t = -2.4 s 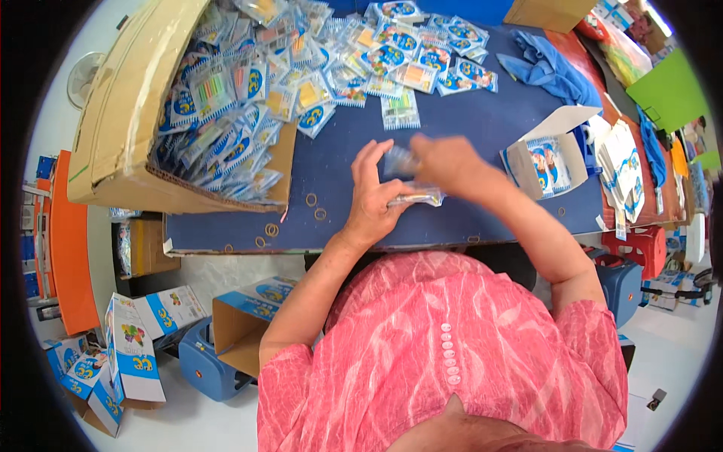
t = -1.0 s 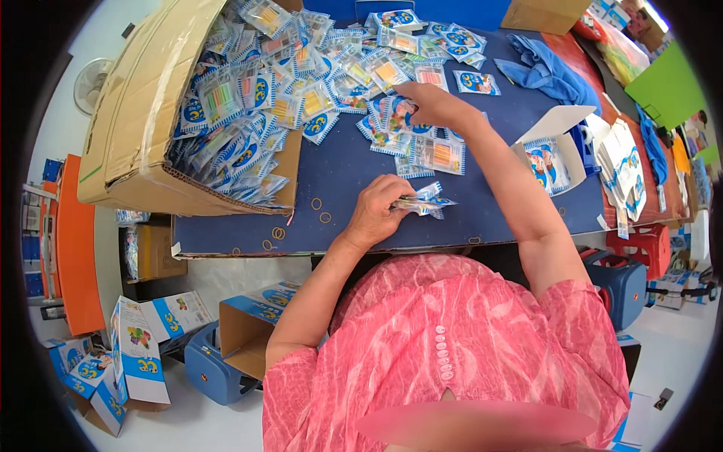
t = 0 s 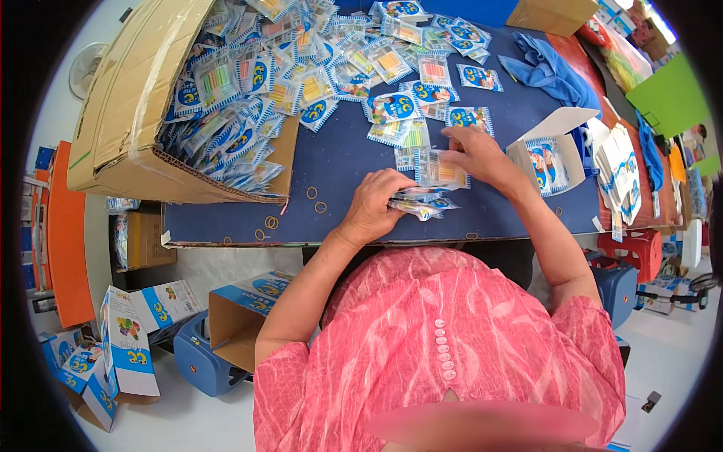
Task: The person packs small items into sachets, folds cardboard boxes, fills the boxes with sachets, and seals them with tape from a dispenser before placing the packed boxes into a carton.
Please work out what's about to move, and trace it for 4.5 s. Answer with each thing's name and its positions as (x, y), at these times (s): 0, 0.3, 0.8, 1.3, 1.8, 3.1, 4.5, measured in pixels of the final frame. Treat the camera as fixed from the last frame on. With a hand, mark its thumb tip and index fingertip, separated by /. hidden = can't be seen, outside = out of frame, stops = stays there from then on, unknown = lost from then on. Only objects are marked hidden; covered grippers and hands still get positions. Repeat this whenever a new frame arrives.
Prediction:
clear sachet with orange sticks: (442, 169) (423, 133) (415, 186) hidden hidden hidden hidden
blue cartoon-printed sachet: (469, 120) (469, 120) (469, 120) (469, 120) (469, 120) (445, 87) hidden
left hand: (410, 204)/(413, 183) (409, 204)/(410, 187) (406, 198)/(406, 181) (406, 207)/(413, 194) stops
right hand: (447, 158)/(447, 140) (424, 133)/(428, 123) (422, 154)/(426, 146) (411, 115)/(382, 110) (419, 131)/(399, 125) (467, 104)/(466, 97) (431, 112)/(458, 97)

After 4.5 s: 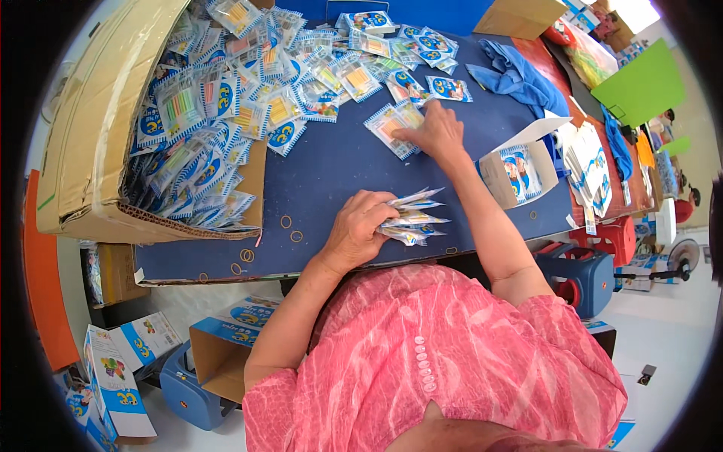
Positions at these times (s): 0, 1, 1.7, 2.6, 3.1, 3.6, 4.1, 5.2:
stack of blue and clear sachets: hidden (411, 220) (397, 209) (412, 176) (419, 178) (414, 183) (420, 198) (413, 183)
blue cartoon-printed sachet: (448, 88) (453, 91) (382, 178) hidden hidden hidden hidden hidden
right hand: (402, 129)/(428, 112) (451, 96)/(450, 85) (394, 204)/(391, 181) (419, 227)/(416, 151) (422, 225)/(423, 139) (415, 240)/(432, 140) (444, 178)/(444, 157) (412, 219)/(417, 147)

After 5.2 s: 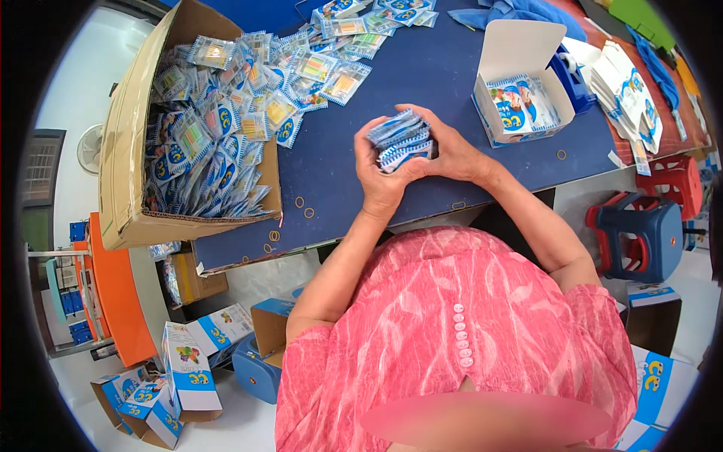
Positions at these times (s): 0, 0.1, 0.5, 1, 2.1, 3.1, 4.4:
stack of blue and clear sachets: (401, 140) (402, 138) (395, 164) (536, 78) (504, 103) (518, 103) (485, 106)
small white and blue printed box: (522, 99) (522, 99) (522, 99) (523, 99) hidden (513, 102) (491, 117)
left hand: (429, 168)/(373, 117) (428, 167)/(375, 121) (426, 200)/(370, 126) (521, 144)/(475, 48) unknown
right hand: (408, 176)/(402, 104) (409, 180)/(401, 111) (404, 193)/(389, 135) (524, 106)/(536, 64) (516, 116)/(517, 105) (545, 99)/(544, 82) (523, 120)/(513, 97)

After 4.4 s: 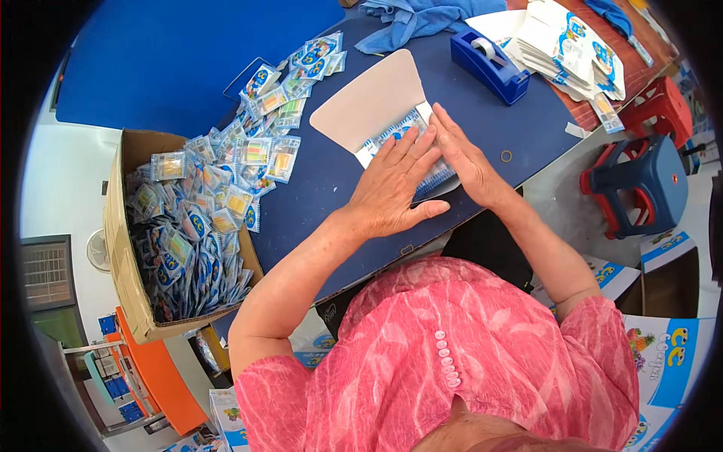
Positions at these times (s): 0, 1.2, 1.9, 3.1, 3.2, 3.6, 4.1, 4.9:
small white and blue printed box: (407, 156) (409, 169) (396, 144) (395, 145) (395, 142) (395, 127) (402, 127) (400, 129)
left hand: (448, 208)/(439, 148) (404, 190)/(400, 174) (404, 187)/(398, 170) (393, 188)/(385, 175) (395, 191)/(386, 178) (397, 179)/(387, 167) (409, 168)/(401, 155) (405, 168)/(400, 156)
right hand: (443, 144)/(434, 118) (421, 170)/(387, 145) (444, 175)/(410, 146) (449, 167)/(427, 146) (450, 168)/(427, 147) (446, 160)/(426, 143) (514, 71)/(520, 68) (517, 76)/(515, 75)

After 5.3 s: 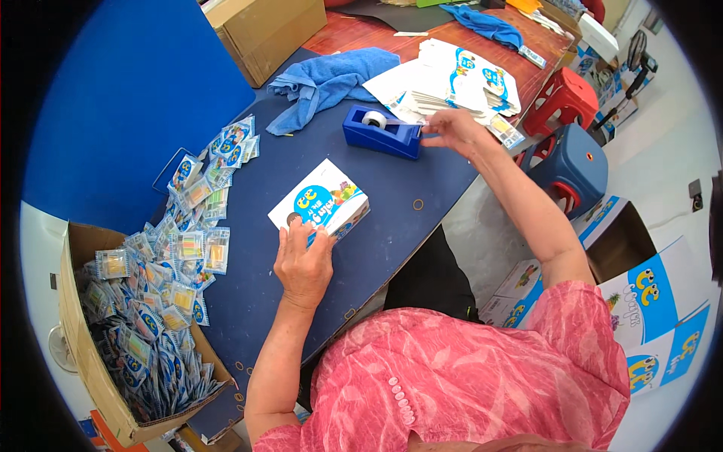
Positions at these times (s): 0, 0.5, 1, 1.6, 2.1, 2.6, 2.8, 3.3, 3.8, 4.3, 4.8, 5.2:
small white and blue printed box: (320, 206) (320, 206) (322, 201) (321, 202) (326, 194) (273, 363) (270, 443) (329, 436) (328, 425) (340, 425) (362, 415) (369, 396)
strip of clear tape: (409, 123) (415, 164) (351, 222) (354, 212) hidden hidden hidden hidden hidden hidden hidden hidden
right hand: (428, 127)/(425, 126) (423, 159)/(429, 161) (360, 215)/(366, 220) (361, 214)/(378, 204) (321, 185)/(331, 157) (292, 200)/(283, 202) (269, 294)/(264, 293) (285, 390)/(271, 400) (285, 383)/(275, 394) (286, 382)/(279, 393) (283, 383)/(278, 393) (280, 380)/(276, 388)

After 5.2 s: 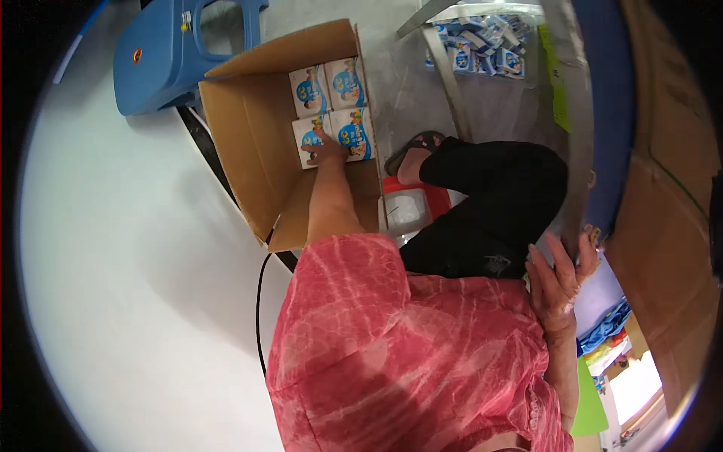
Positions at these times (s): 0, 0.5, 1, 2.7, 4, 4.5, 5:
flat white printed box blank: (544, 368) (544, 368) (544, 368) (537, 352) (542, 360) (554, 376) (596, 359)
left hand: (342, 150)/(313, 131) (373, 53)/(344, 34) (569, 316)/(579, 312) (556, 304)/(567, 304) unknown
right hand: (538, 264)/(536, 251) (521, 248)/(554, 216) (574, 357)/(580, 364) (544, 356)/(537, 361) (526, 356)/(532, 366) (541, 372)/(542, 390) (563, 346)/(576, 368)

